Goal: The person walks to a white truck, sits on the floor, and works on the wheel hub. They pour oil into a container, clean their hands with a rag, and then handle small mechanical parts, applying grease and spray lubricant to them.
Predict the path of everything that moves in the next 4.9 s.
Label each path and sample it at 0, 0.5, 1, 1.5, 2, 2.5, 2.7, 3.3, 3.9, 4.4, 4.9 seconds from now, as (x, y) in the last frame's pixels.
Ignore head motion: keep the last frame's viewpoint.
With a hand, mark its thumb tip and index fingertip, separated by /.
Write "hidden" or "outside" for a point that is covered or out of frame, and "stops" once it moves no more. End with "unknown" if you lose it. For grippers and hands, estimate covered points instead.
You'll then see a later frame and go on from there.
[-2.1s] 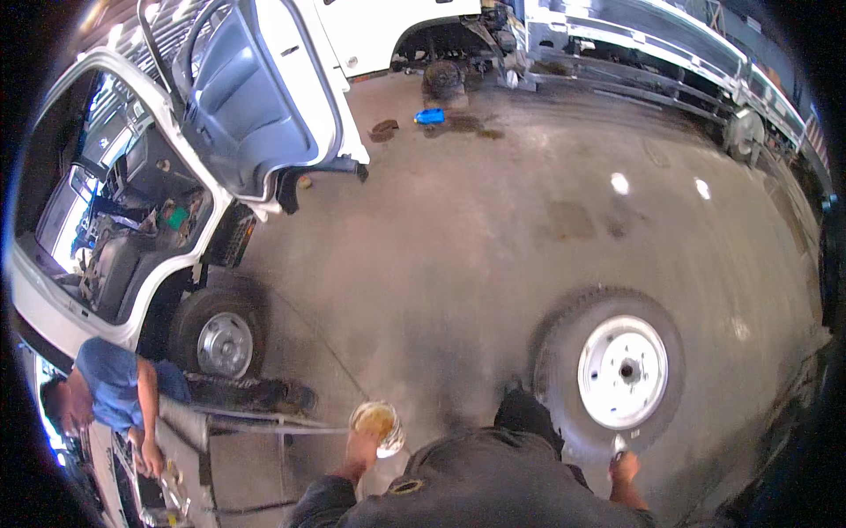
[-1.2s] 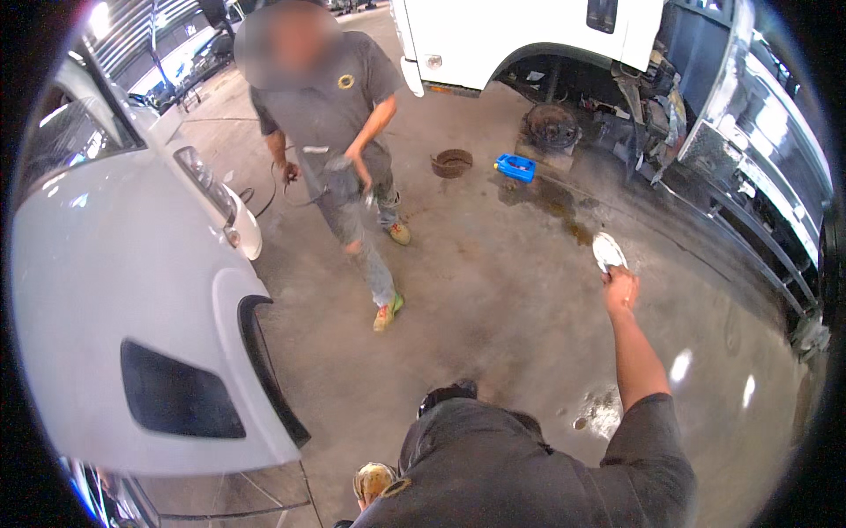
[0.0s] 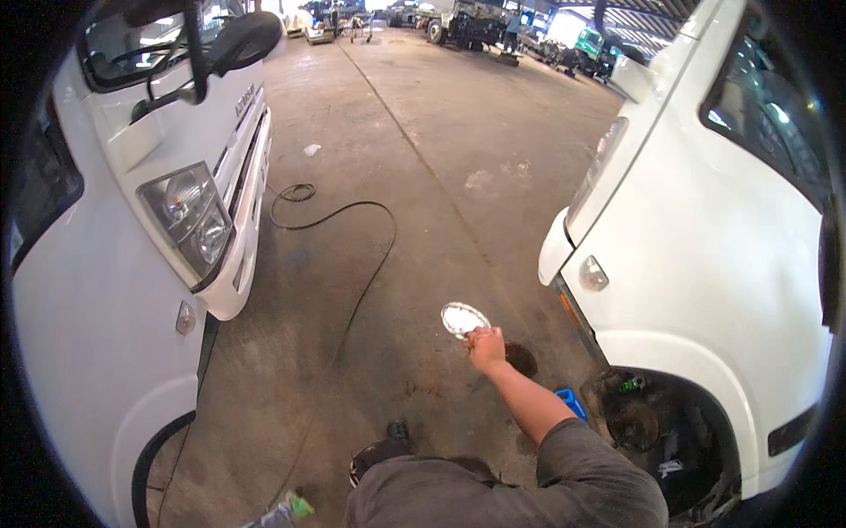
open tub of amber grease: hidden (309, 393) (388, 221) (426, 118) (495, 108) (554, 123) (575, 130) (636, 150) (682, 190) (711, 227) (722, 260)
round white tub lid: (464, 321) (486, 232) (512, 163) (556, 185) (594, 162) (615, 168) (615, 180) (665, 189) (655, 208) (686, 230) (688, 232)
left hand: (260, 503)/(236, 492) (327, 417)/(298, 409) (396, 221)/(382, 219) (427, 125)/(423, 123) (490, 107)/(491, 105) (549, 123)/(550, 123) (569, 128)/(572, 129) (629, 149)/(631, 150) (676, 187)/(677, 188) (706, 228)/(707, 229) (718, 260)/(717, 261)
right hand: (466, 343)/(469, 341) (488, 251)/(490, 250) (510, 176)/(513, 178) (548, 188)/(550, 192) (591, 165)/(592, 168) (611, 168)/(612, 171) (611, 178)/(612, 181) (662, 187)/(664, 188) (648, 206)/(648, 207) (678, 227)/(678, 228) (682, 230)/(681, 230)

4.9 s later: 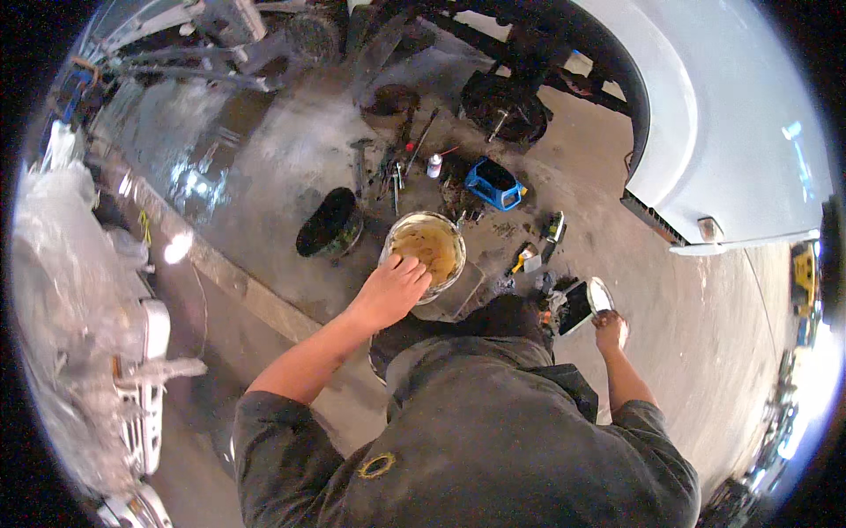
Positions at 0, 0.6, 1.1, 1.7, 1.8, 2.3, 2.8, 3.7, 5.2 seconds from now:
open tub of amber grease: (426, 252) (430, 164) (491, 154) (510, 198) (511, 208) (503, 225) stops
round white tub lid: (603, 304) (579, 296) (593, 200) (555, 180) (555, 187) (540, 204) (531, 200) stops
small black cylindrical metal part: hidden hidden hidden hidden hidden (471, 212) (465, 217) (482, 204) (499, 177)
left hand: (416, 289)/(418, 280) (417, 185)/(423, 178) (470, 180)/(480, 171) (499, 215)/(504, 209) (502, 227)/(509, 219) (493, 241)/(491, 239) (462, 220)/(462, 209) (482, 210)/(482, 199) (499, 193)/(502, 182)
right hand: (600, 319)/(601, 317) (573, 328)/(575, 328) (579, 242)/(580, 242) (550, 206)/(551, 207) (552, 213)/(556, 211) (536, 222)/(537, 219) (524, 234)/(527, 228) (559, 238)/(563, 233) (505, 184)/(507, 184)

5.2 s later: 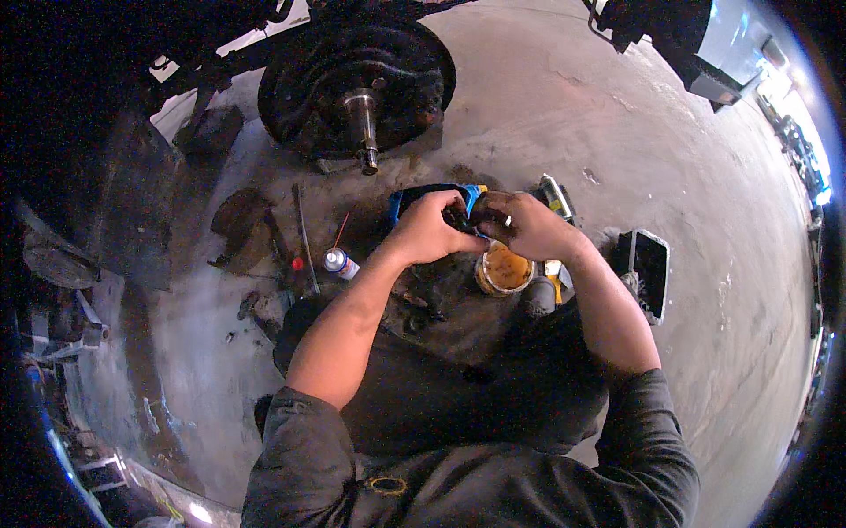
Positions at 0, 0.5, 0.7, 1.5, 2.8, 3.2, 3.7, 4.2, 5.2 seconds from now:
small black cylindrical metal part: (459, 216) (490, 233) (492, 228) (479, 212) (462, 212) (475, 212) (491, 209) (470, 206) (472, 209)
left hand: (483, 247)/(469, 218) (508, 256)/(490, 219) (509, 248)/(491, 214) (497, 231)/(481, 194) (474, 228)/(454, 195) (490, 226)/(470, 197) (499, 224)/(490, 191) (487, 218)/(468, 186) (502, 238)/(482, 199)
right hand: (482, 220)/(481, 214) (507, 238)/(505, 221) (499, 225)/(509, 220) (494, 200)/(501, 200) (477, 207)/(484, 200) (490, 209)/(491, 199) (500, 203)/(506, 193) (487, 197)/(487, 194) (506, 207)/(492, 189)

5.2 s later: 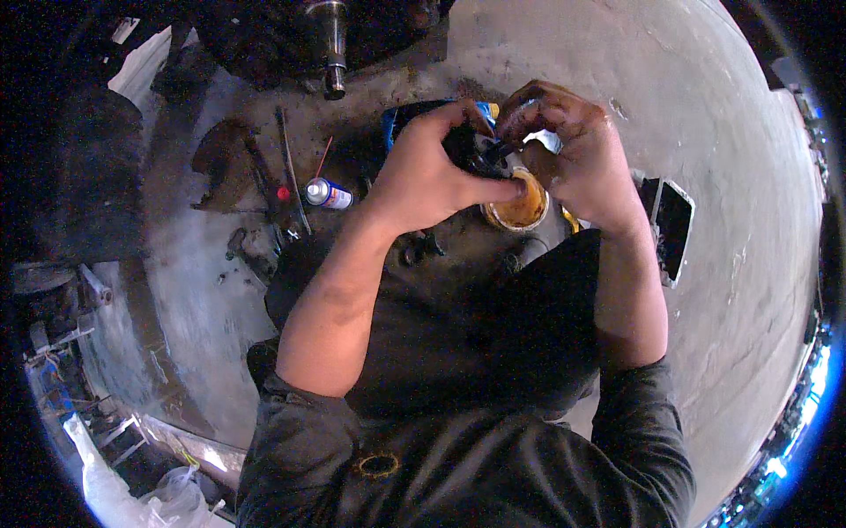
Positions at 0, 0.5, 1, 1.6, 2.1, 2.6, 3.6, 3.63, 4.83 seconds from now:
small black cylindrical metal part: (477, 152) (471, 145) (458, 201) (449, 212) (441, 222) (447, 234) hidden hidden hidden
red and white rag: hidden hidden hidden hidden outside outside (470, 123) (485, 55) (592, 315)
left hand: (517, 194)/(493, 135) (506, 175)/(474, 138) (467, 213)/(455, 190) (472, 218)/(464, 193) (452, 221)/(439, 210) (456, 232)/(445, 221) (474, 124)/(518, 121) (469, 131)/(528, 127) (502, 479)/(552, 266)
right hand: (527, 151)/(508, 124) (507, 115)/(522, 121) (611, 62)/(582, 71) outside outside outside (468, 146)/(470, 105) (490, 99)/(496, 77) (586, 330)/(549, 307)

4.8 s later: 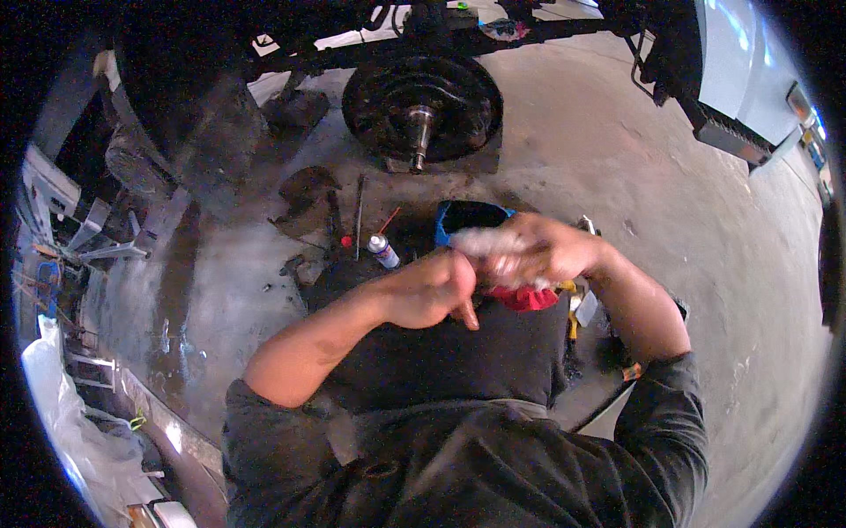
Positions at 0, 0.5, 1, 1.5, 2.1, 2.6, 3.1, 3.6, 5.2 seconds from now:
red and white rag: (509, 268) (490, 314) (469, 250) (405, 265) (444, 302) (560, 202) (444, 245) (388, 257) (442, 229)
left hand: (442, 270)/(498, 257) (424, 311)/(496, 263) (376, 253)/(440, 189) (391, 213)/(483, 204) (457, 289)/(484, 215) (280, 250)/(337, 133) (424, 234)/(403, 161) (453, 273)/(463, 245) (433, 210)/(431, 211)
right hand: (498, 261)/(491, 270) (472, 320)/(475, 320) (428, 276)/(435, 261) (405, 286)/(411, 224) (410, 311)/(408, 297) (541, 231)/(527, 211) (452, 253)/(445, 238) (390, 265)/(390, 256) (440, 245)/(423, 209)

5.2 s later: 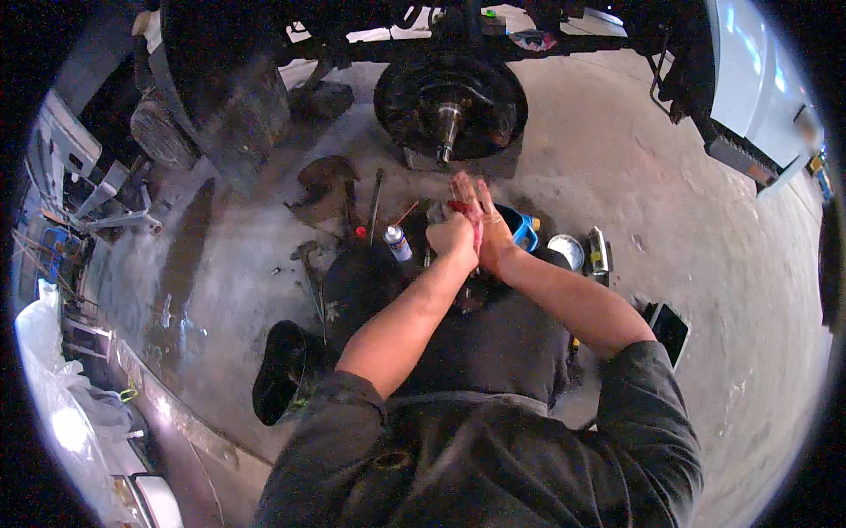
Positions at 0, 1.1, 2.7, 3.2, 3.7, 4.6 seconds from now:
red and white rag: (467, 222) (455, 324) (370, 170) (536, 268) (403, 190) (454, 235)
left hand: (460, 202)/(457, 204) (455, 343)/(441, 336) (355, 138)/(381, 141) (550, 263)/(532, 257) (408, 185)/(447, 195) (474, 240)/(466, 236)
right hand: (464, 236)/(451, 200) (526, 298)/(492, 322) (509, 234)/(450, 209) (475, 227)/(451, 199) (475, 231)/(449, 195) (574, 252)/(586, 221)

